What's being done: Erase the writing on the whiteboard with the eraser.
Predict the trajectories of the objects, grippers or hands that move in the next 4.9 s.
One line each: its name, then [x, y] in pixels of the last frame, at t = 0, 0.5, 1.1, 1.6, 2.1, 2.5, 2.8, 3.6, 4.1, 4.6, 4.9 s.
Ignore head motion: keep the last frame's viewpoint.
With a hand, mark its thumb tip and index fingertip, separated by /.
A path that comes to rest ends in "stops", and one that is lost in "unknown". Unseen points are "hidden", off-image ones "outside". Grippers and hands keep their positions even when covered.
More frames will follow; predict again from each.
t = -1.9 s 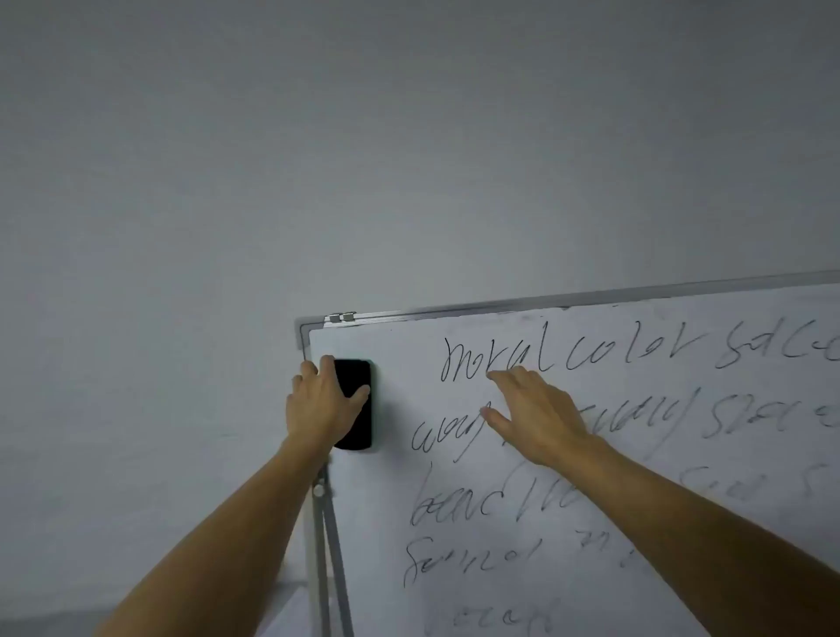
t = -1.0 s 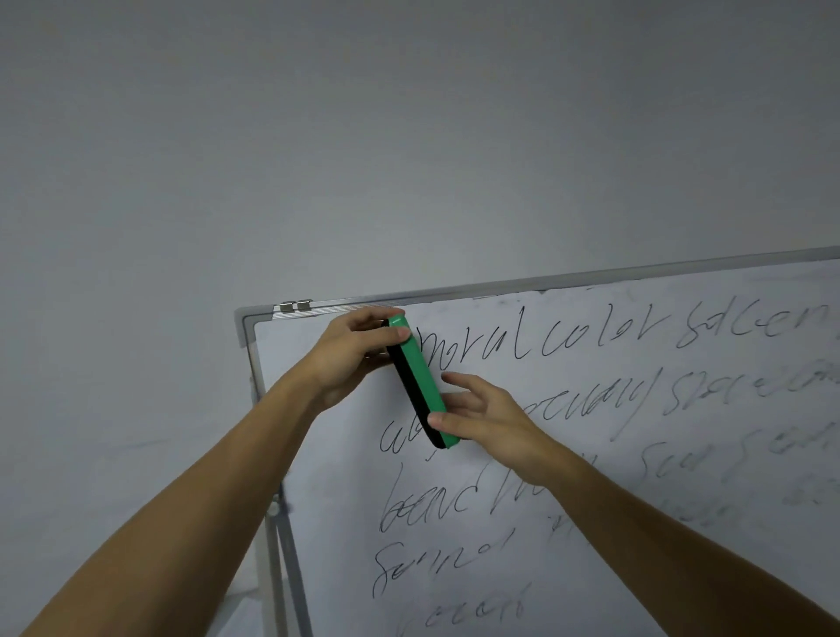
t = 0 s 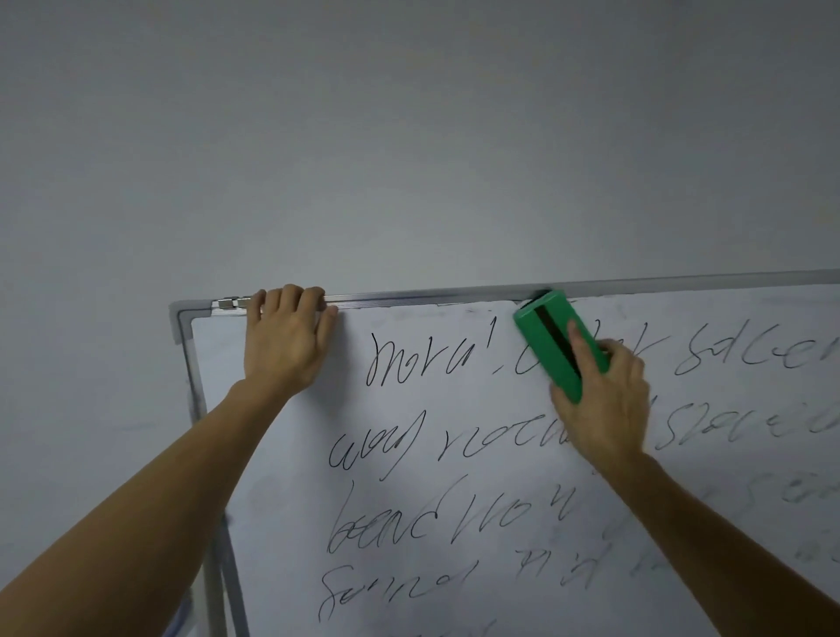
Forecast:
green and black whiteboard eraser: [562, 345] [551, 347] [428, 436] [425, 440] [414, 429] [377, 435] [470, 351] [422, 347] [564, 392] [558, 410] [604, 375]
left hand: [325, 308]/[314, 307] [324, 301]/[310, 309] [317, 302]/[309, 308] [312, 303]/[307, 306] [297, 302]/[312, 296] [280, 300]/[306, 290] [276, 316]/[312, 289] [264, 325]/[307, 288] [328, 304]/[325, 301] [409, 293]/[391, 314] [410, 289]/[390, 311]
right hand: [550, 389]/[576, 324] [525, 387]/[563, 331] [454, 465]/[420, 421] [441, 475]/[418, 422] [435, 456]/[409, 409] [394, 468]/[371, 419] [444, 386]/[480, 333] [413, 387]/[426, 327] [529, 420]/[584, 377] [526, 440]/[576, 393] [571, 404]/[625, 360]

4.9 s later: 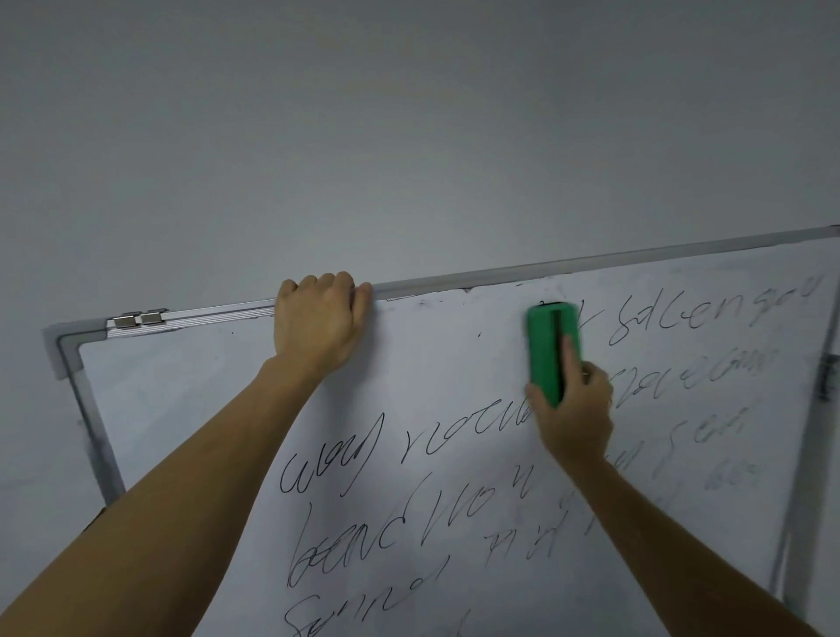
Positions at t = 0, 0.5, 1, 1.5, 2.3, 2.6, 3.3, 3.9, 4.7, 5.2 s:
green and black whiteboard eraser: [555, 353] [575, 333] [589, 370] [563, 368] [624, 350] [647, 361] [611, 395] [658, 368] [611, 358] [649, 331]
left hand: [358, 284]/[337, 311] [358, 283]/[338, 310] [397, 273]/[375, 300] [425, 278]/[406, 305] [439, 273]/[416, 303] [510, 258]/[488, 264] [530, 261]/[509, 281] [533, 256]/[513, 284] [530, 259]/[512, 288] [554, 248]/[536, 278]
right hand: [528, 386]/[573, 336] [539, 357]/[596, 320] [556, 392]/[611, 354] [536, 402]/[577, 349] [596, 382]/[637, 334] [625, 392]/[660, 344] [605, 434]/[621, 375] [636, 396]/[674, 351] [603, 394]/[623, 342] [640, 364]/[664, 310]

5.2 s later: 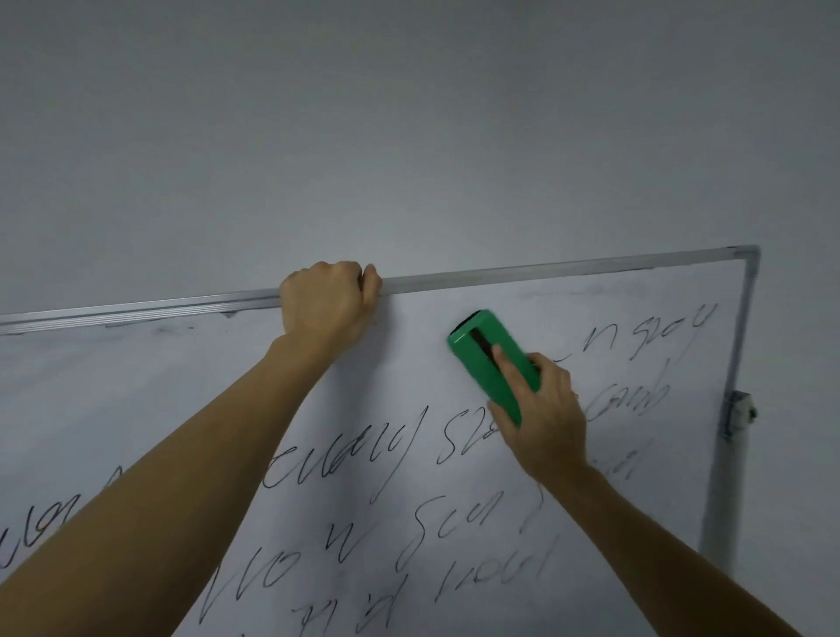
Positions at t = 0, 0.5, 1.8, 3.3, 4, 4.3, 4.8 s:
green and black whiteboard eraser: [495, 365] [609, 369] [579, 415] [729, 337] [651, 388] [708, 324] [709, 383]
left hand: [363, 264]/[344, 300] [429, 263]/[410, 292] [531, 257]/[505, 282] [558, 246]/[546, 284] [560, 246]/[545, 284] [560, 249]/[547, 286] [547, 307]/[549, 272]
right hand: [487, 404]/[508, 342] [591, 406]/[624, 350] [562, 455]/[591, 394] [708, 366]/[742, 322] [645, 422]/[667, 368] [678, 351]/[723, 310] [680, 403]/[733, 371]

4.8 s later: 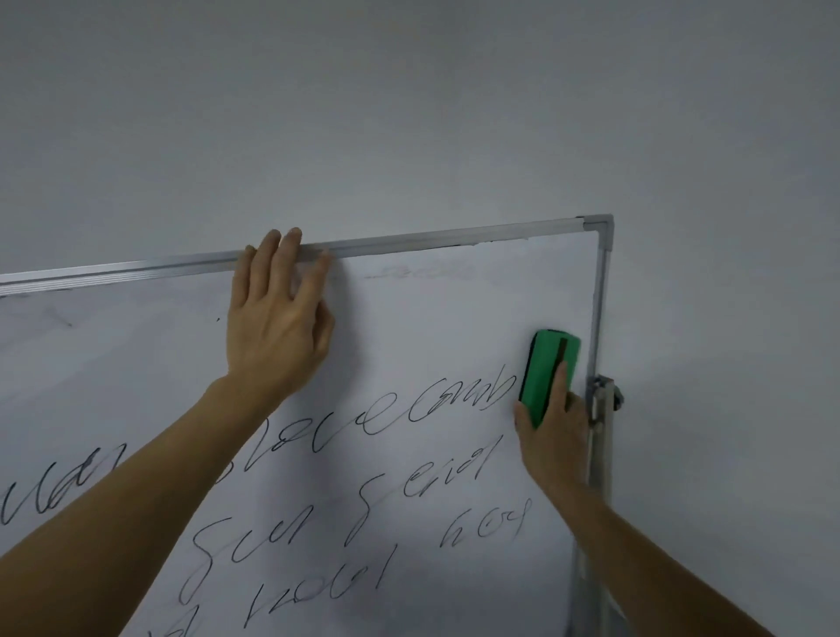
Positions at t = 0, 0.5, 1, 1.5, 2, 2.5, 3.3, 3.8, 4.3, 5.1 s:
green and black whiteboard eraser: [549, 377] [530, 423] [501, 414] [478, 415] [447, 425] [450, 420] [279, 509] [247, 530] [166, 564] [246, 454]
left hand: [313, 296]/[316, 252] [308, 330]/[318, 289] [303, 330]/[311, 288] [275, 341]/[286, 306] [202, 375]/[214, 338] [151, 394]/[166, 352] [26, 413]/[45, 356] [24, 420]/[49, 357] outside/[34, 372] outside
right hand: [519, 400]/[573, 363] [494, 445]/[548, 412] [469, 440]/[517, 400] [446, 443]/[492, 401] [414, 450]/[463, 410] [416, 440]/[476, 407] [289, 557]/[272, 488] [263, 578]/[239, 511] [172, 624]/[152, 544] [214, 483]/[265, 434]

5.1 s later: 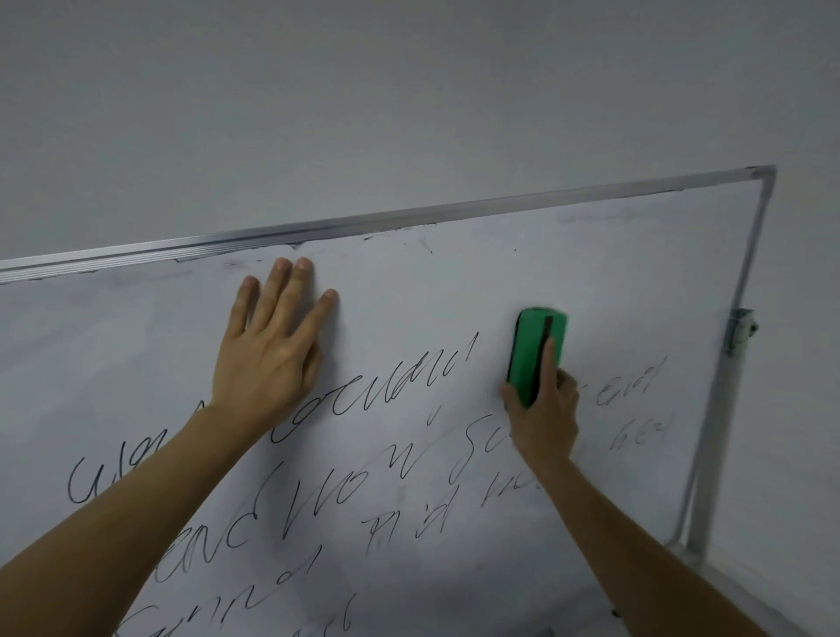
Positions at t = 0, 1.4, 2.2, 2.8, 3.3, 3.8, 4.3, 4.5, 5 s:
green and black whiteboard eraser: [537, 357] [506, 368] [346, 504] [379, 418] [349, 424] [301, 457] [255, 483] [300, 431] [248, 429]
left hand: [308, 331]/[320, 286] [181, 362]/[186, 311] [141, 374]/[149, 322] [107, 386]/[117, 330] [74, 394]/[79, 334] outside outside outside outside
right hand: [504, 382]/[556, 340] [476, 394]/[526, 351] [360, 552]/[340, 482] [390, 454]/[381, 402] [363, 461]/[350, 413] [313, 499]/[300, 444] [266, 522]/[249, 466] [265, 466]/[309, 416] [221, 472]/[255, 413]

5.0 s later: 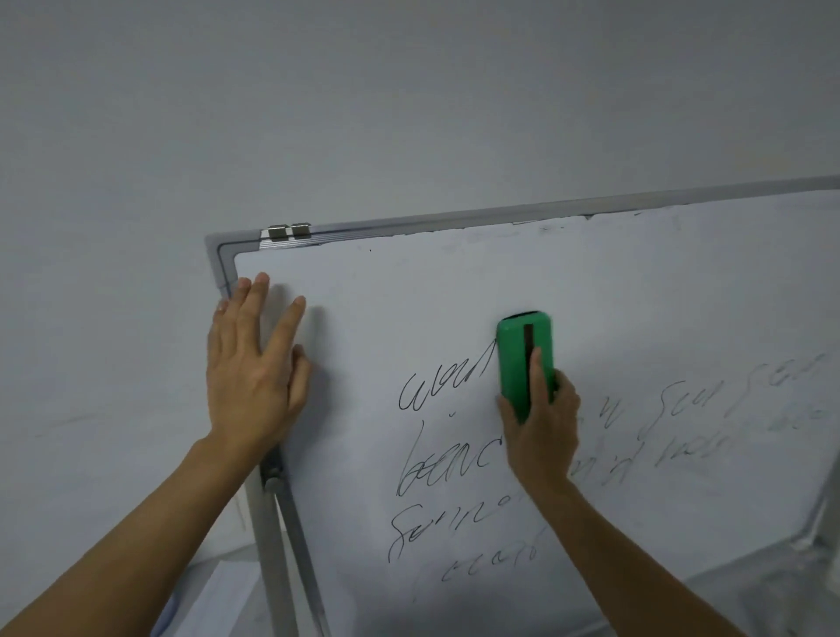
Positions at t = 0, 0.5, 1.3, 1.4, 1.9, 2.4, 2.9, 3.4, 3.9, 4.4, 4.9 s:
green and black whiteboard eraser: [526, 365] [520, 384] [461, 399] [486, 362] [446, 373] [459, 405] [479, 438] [429, 513] [394, 515] [405, 482] [405, 486]
left hand: [294, 341]/[290, 296] [269, 355]/[262, 379] [264, 358]/[259, 375] [266, 358]/[261, 378] [270, 356]/[264, 377] [265, 383]/[270, 418] [263, 389]/[266, 430] [261, 392]/[265, 428] [259, 391]/[264, 426] [260, 393]/[258, 418] [338, 386]/[343, 345]
right hand: [496, 399]/[538, 352] [486, 418]/[528, 371] [460, 433]/[468, 382] [464, 399]/[498, 349] [438, 413]/[455, 359] [439, 442]/[475, 386] [442, 460]/[504, 430] [393, 522]/[454, 500] [356, 534]/[415, 495] [370, 505]/[424, 467] [379, 515]/[424, 471]

